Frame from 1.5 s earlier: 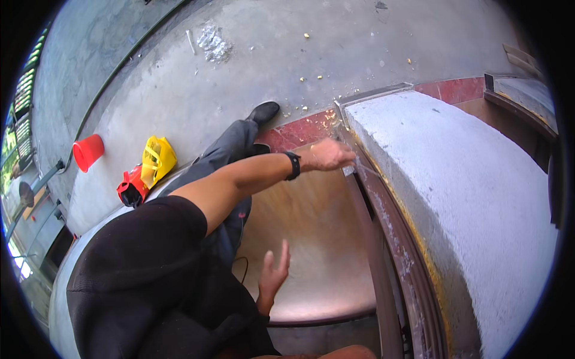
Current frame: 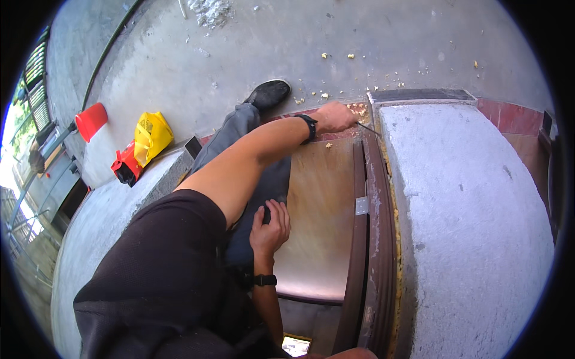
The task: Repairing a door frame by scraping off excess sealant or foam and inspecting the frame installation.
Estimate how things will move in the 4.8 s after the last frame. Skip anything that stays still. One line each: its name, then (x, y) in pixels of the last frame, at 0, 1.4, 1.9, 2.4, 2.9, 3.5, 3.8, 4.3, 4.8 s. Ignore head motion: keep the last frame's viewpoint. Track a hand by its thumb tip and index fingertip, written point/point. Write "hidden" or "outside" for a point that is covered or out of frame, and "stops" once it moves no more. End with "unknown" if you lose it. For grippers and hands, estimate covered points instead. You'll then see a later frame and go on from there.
blue-handled putty knife: (359, 124) (364, 174) (365, 198) (366, 222) (351, 263) (141, 116) (121, 104) (122, 130) (126, 41)
left hand: (356, 126)/(352, 123) (371, 168)/(354, 179) (373, 195)/(350, 206) (375, 213)/(350, 226) (337, 247)/(320, 246) (145, 122)/(151, 129) (112, 117)/(126, 123) (127, 140)/(133, 151) (119, 51)/(132, 61)
right hand: (263, 206)/(269, 201) (259, 204)/(266, 200) (257, 202)/(266, 195) (248, 205)/(265, 196) (258, 221)/(267, 210) (261, 208)/(276, 191) (206, 160)/(228, 137) (116, 103)/(149, 70) (336, 14)/(358, 20)

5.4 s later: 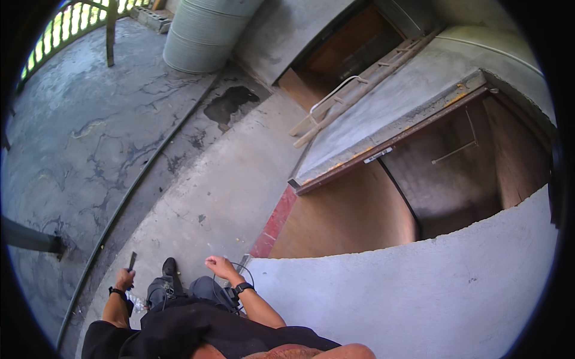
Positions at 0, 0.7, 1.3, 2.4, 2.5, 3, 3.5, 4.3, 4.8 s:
blue-handled putty knife: (131, 267) (165, 206) (219, 152) (441, 83) (449, 82) (450, 86) (458, 86) (459, 94) (438, 107)
left hand: (129, 269)/(129, 274) (162, 208)/(163, 211) (218, 152)/(218, 154) (436, 81)/(436, 79) (446, 81)/(445, 80) (447, 83)/(446, 82) (452, 85)/(452, 85) (452, 96)/(451, 93) (432, 108)/(435, 104)
right hand: (205, 263)/(206, 260) (237, 211)/(237, 212) (273, 196)/(273, 199) (408, 129)/(420, 139) (409, 132)/(420, 142) (409, 134)/(418, 141) (407, 133)/(416, 140) (401, 130)/(414, 134) (401, 129)/(414, 133)

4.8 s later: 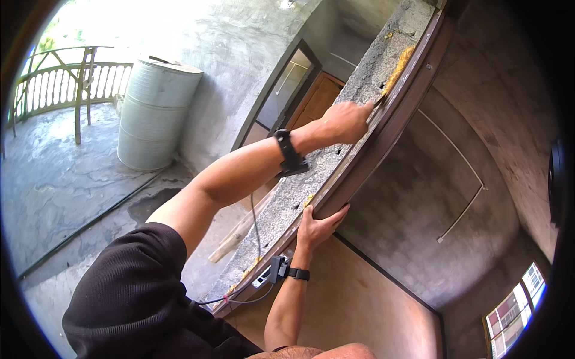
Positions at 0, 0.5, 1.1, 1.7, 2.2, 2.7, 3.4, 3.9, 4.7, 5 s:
blue-handled putty knife: (374, 106) (393, 40) (393, 34) (400, 50) (373, 55) (383, 55) (355, 104) (385, 65) (345, 105) (319, 171)
left hand: (358, 117)/(364, 107) (392, 44)/(389, 39) (390, 35)/(388, 33) (391, 46)/(385, 47) (366, 56)/(363, 56) (380, 51)/(366, 57) (354, 94)/(343, 94) (380, 60)/(361, 65) (340, 107)/(330, 107) (310, 177)/(304, 174)

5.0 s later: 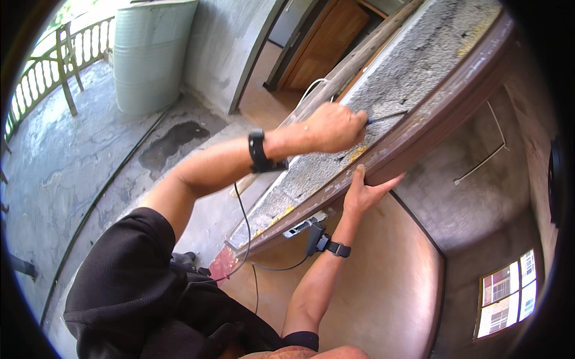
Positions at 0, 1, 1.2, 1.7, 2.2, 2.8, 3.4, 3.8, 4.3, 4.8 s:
blue-handled putty knife: (372, 120) (308, 197) (340, 168) (329, 177) (289, 223) (284, 226) (277, 233) (258, 240) (271, 232) (265, 237)
left hand: (360, 128)/(352, 122) (308, 201)/(302, 198) (331, 181)/(325, 184) (327, 184)/(331, 193) (284, 230)/(281, 230) (277, 236)/(273, 234) (270, 241)/(266, 239) (255, 244)/(253, 241) (267, 237)/(263, 239) (265, 238)/(263, 244)
right hand: (362, 165)/(405, 169) (370, 161)/(411, 170) (366, 159)/(411, 167) (363, 156)/(410, 164) (385, 158)/(429, 174) (383, 160)/(425, 160) (383, 164)/(429, 163) (380, 170)/(432, 169) (386, 164)/(420, 166) (391, 164)/(422, 167)

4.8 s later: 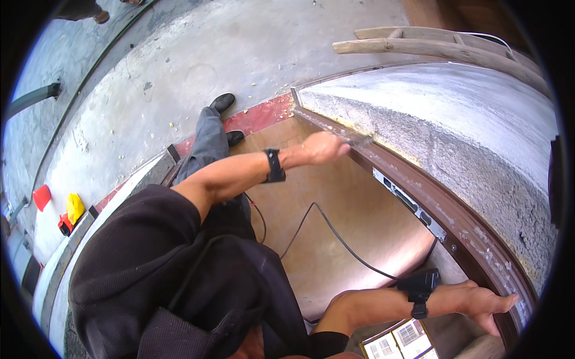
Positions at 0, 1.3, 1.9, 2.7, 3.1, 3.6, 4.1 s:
blue-handled putty knife: (350, 144) (389, 152) (329, 120) (493, 196) (471, 166) hidden (528, 223)
left hand: (352, 146)/(341, 147) (379, 151)/(370, 144) (334, 125)/(328, 121) (486, 202)/(473, 181) (467, 170)/(455, 147) unknown
right hand: (514, 292)/(508, 317) (515, 288)/(511, 319) (514, 287)/(503, 320) (516, 263)/(508, 302) (519, 254)/(514, 295) (519, 249)/(516, 292) (518, 258)/(511, 299)

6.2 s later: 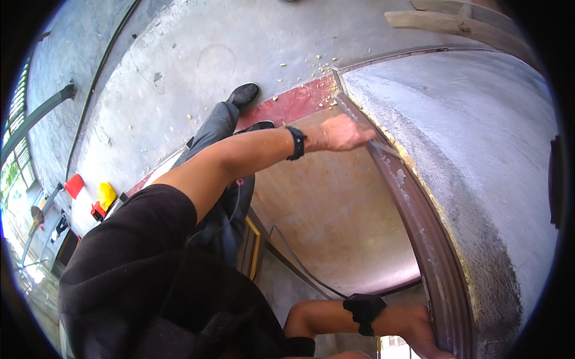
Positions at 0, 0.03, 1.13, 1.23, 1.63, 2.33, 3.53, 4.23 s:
blue-handled putty knife: (376, 144) (371, 137) (362, 125) (347, 113) (364, 113) (339, 95) stops
left hand: (365, 141)/(367, 134) (361, 134)/(362, 129) (359, 126)/(350, 123) (347, 118)/(339, 116) (362, 115)/(355, 112) (338, 96)/(331, 95) (337, 93)/(329, 94) (338, 90)/(330, 90)
right hand: (452, 326)/(457, 336) (453, 326)/(458, 335) (440, 327)/(465, 308) (424, 296)/(459, 289) (417, 267)/(449, 265) unknown

